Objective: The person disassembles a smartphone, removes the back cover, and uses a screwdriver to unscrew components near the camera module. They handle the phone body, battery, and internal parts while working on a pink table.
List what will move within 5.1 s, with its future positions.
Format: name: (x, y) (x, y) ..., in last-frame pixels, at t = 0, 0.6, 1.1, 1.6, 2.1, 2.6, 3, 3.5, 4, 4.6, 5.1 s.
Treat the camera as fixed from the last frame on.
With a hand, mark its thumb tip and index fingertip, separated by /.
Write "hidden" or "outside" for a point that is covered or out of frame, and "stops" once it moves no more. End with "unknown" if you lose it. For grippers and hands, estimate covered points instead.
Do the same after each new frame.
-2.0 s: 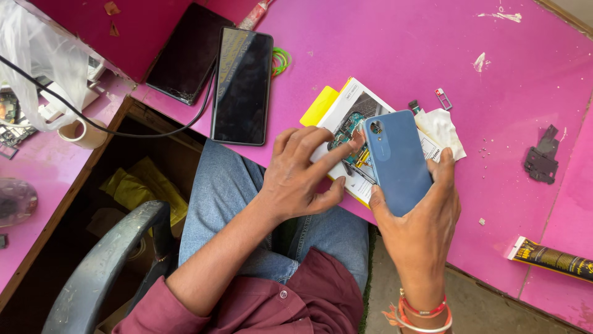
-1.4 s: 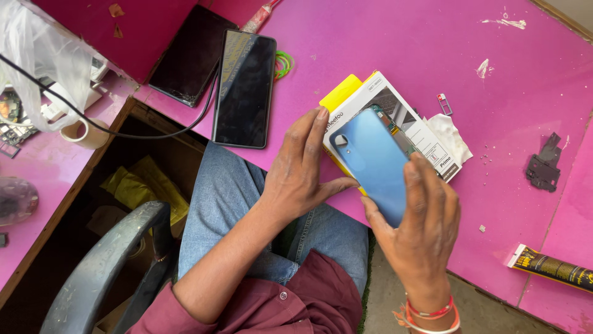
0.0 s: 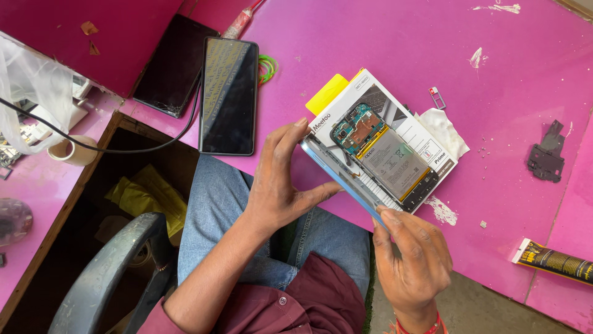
blue phone back cover: (347, 181) (357, 159) (350, 171) (344, 139) (289, 117) stops
opened phone body with battery: (385, 158) (385, 158) (389, 143) (393, 137) (333, 124) stops
black plastic motherboard cover: (547, 155) (547, 155) (547, 155) (547, 155) (547, 155) (547, 155) (439, 121) (418, 132) (304, 142) (301, 164) (337, 134)
left hand: (339, 189)/(303, 124) (362, 180)/(339, 86) (350, 201)/(319, 95) (325, 143)/(307, 79) (305, 124)/(294, 81) (280, 116)/(271, 85) (267, 118)/(259, 89) (279, 131)/(271, 108) (294, 138)/(298, 132) (256, 119)/(281, 130) (255, 123)/(280, 129)
right hand: (374, 216)/(388, 210) (362, 205)/(411, 147) (389, 177)/(445, 121) (378, 164)/(434, 134) (441, 145)/(467, 133) (412, 135)/(437, 120) (426, 131)/(438, 135) (418, 143)/(414, 141) (323, 140)/(323, 132) (311, 168)/(311, 159) (347, 149)/(360, 137)

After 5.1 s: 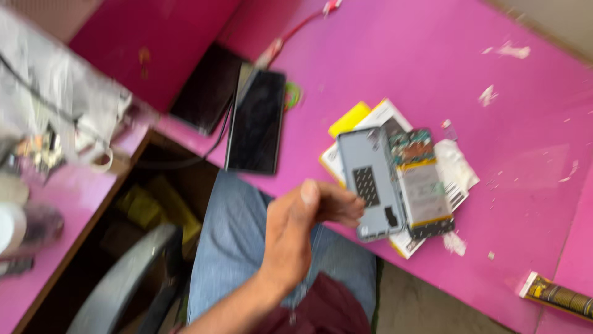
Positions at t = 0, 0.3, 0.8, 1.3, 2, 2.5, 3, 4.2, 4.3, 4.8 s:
blue phone back cover: (370, 183) (398, 199) (435, 187) (430, 188) (430, 183) (436, 182) (435, 182) (423, 172) (424, 173) (421, 178)
opened phone body with battery: (423, 184) (423, 184) (423, 184) (423, 184) (470, 182) (470, 185) (466, 185) (451, 181) (452, 182) (438, 185)
black plastic motherboard cover: (450, 205) (507, 180) outside (583, 97) (584, 56) outside outside (568, 32) (581, 29) outside
left hand: (306, 186)/(348, 196) (409, 209)/(403, 168) (461, 200)/(451, 149) (461, 208)/(447, 151) (456, 209)/(442, 140) (462, 211)/(448, 140) (462, 209)/(447, 139) (448, 196)/(435, 128) (448, 196)/(435, 130) (448, 203)/(438, 134)
right hand: (494, 249)/(531, 229) (501, 165)/(515, 148) (497, 140)/(503, 124) (471, 143)/(488, 127) (485, 125)/(469, 125) (486, 126)/(472, 126) (488, 140)/(471, 126) (473, 135)/(460, 119) (475, 133)/(463, 116) (572, 192)/outside

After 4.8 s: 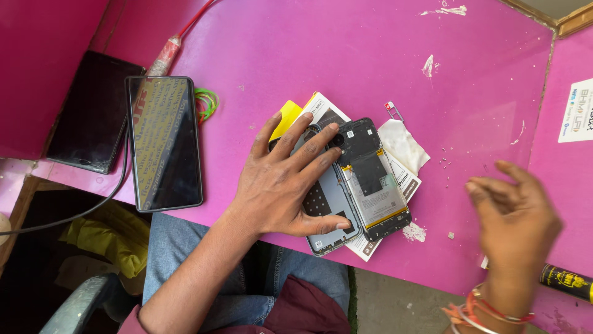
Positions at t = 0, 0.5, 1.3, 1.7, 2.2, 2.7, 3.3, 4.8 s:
blue phone back cover: (324, 198) (321, 197) (312, 192) (312, 193) (315, 193) (322, 196) (324, 201) (290, 200)
black plastic motherboard cover: (361, 148) (355, 153) (345, 148) (347, 150) (347, 149) (355, 151) (361, 158) (333, 157)
left hand: (348, 225)/(335, 149) (343, 223)/(331, 153) (334, 218)/(322, 152) (335, 221)/(323, 152) (337, 220)/(325, 153) (346, 223)/(334, 154) (347, 228)/(338, 152) (286, 233)/(266, 184)
right hand: (473, 183)/(497, 163) (437, 186)/(464, 163) (349, 156)/(361, 139) (361, 169)/(376, 150) (362, 171)/(369, 153) (370, 172)/(378, 154) (434, 188)/(449, 169) (444, 170)/(458, 158)

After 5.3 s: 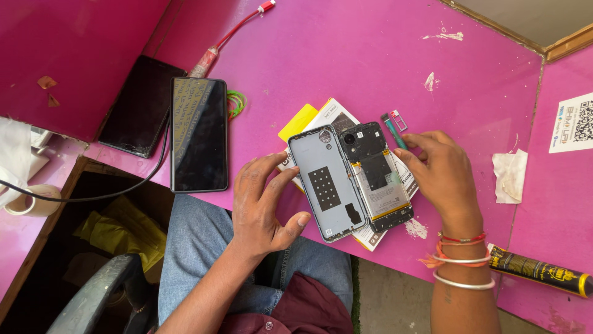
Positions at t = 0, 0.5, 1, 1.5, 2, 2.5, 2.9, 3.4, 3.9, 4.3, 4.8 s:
green precision screwdriver: (396, 135) (506, 166) (484, 181) (479, 175) (395, 146) (396, 150) (400, 153) (407, 153) (508, 182) (497, 182) (494, 173)
left hand: (313, 212)/(293, 169) (306, 208)/(289, 166) (302, 208)/(285, 168) (299, 205)/(283, 166) (303, 205)/(287, 166) (313, 211)/(296, 171) (319, 214)/(303, 173) stops
right hand: (400, 150)/(405, 136) (479, 165)/(517, 160) (459, 179)/(491, 179) (451, 171)/(485, 171) (371, 150)/(402, 135) (372, 154)/(403, 138) (372, 159)/(405, 147) (382, 159)/(451, 137) (478, 177)/(558, 186) (471, 178)/(541, 183) (465, 167)/(547, 174)

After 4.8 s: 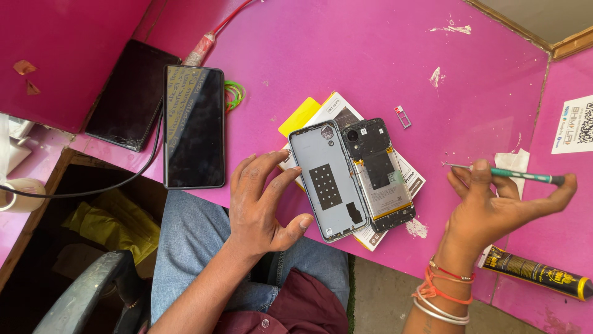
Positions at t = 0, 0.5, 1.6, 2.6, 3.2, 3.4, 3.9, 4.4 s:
green precision screwdriver: (506, 173) (428, 114) (420, 111) (506, 178) (478, 140) (441, 111) (432, 105) (428, 103)
left hand: (315, 217)/(296, 170) (314, 214)/(296, 168) (318, 217)/(300, 169) (320, 216)/(300, 169) (321, 214)/(300, 167) (321, 212)/(301, 166) (324, 215)/(303, 166) (327, 216)/(307, 168)
right hand: (474, 166)/(563, 176) (400, 108)/(483, 93) (396, 121)/(470, 93) (482, 180)/(557, 185) (456, 135)/(536, 135) (420, 107)/(500, 92) (408, 103)/(478, 90) (400, 105)/(482, 81)

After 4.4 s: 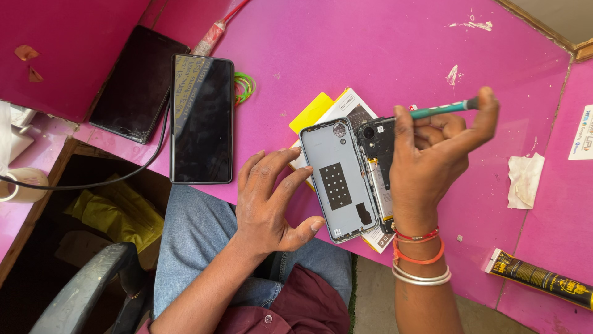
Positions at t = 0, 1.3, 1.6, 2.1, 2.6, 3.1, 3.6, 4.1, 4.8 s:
green precision screwdriver: (433, 110) (530, 161) (532, 162) (502, 122) (479, 113) (485, 114) (486, 111) (473, 98) (584, 188)
left hand: (326, 219)/(308, 171) (332, 223)/(312, 173) (333, 224)/(313, 173) (337, 224)/(317, 172) (338, 225)/(318, 172) (341, 228)/(321, 175) (344, 229)/(323, 175) stops
right hand: (404, 111)/(487, 92) (508, 168)/(590, 166) (512, 169)/outside (484, 120)/(569, 120) (460, 112)/(540, 103) (465, 112)/(547, 103) (463, 112)/(551, 98) (440, 116)/(528, 80) (558, 184)/outside

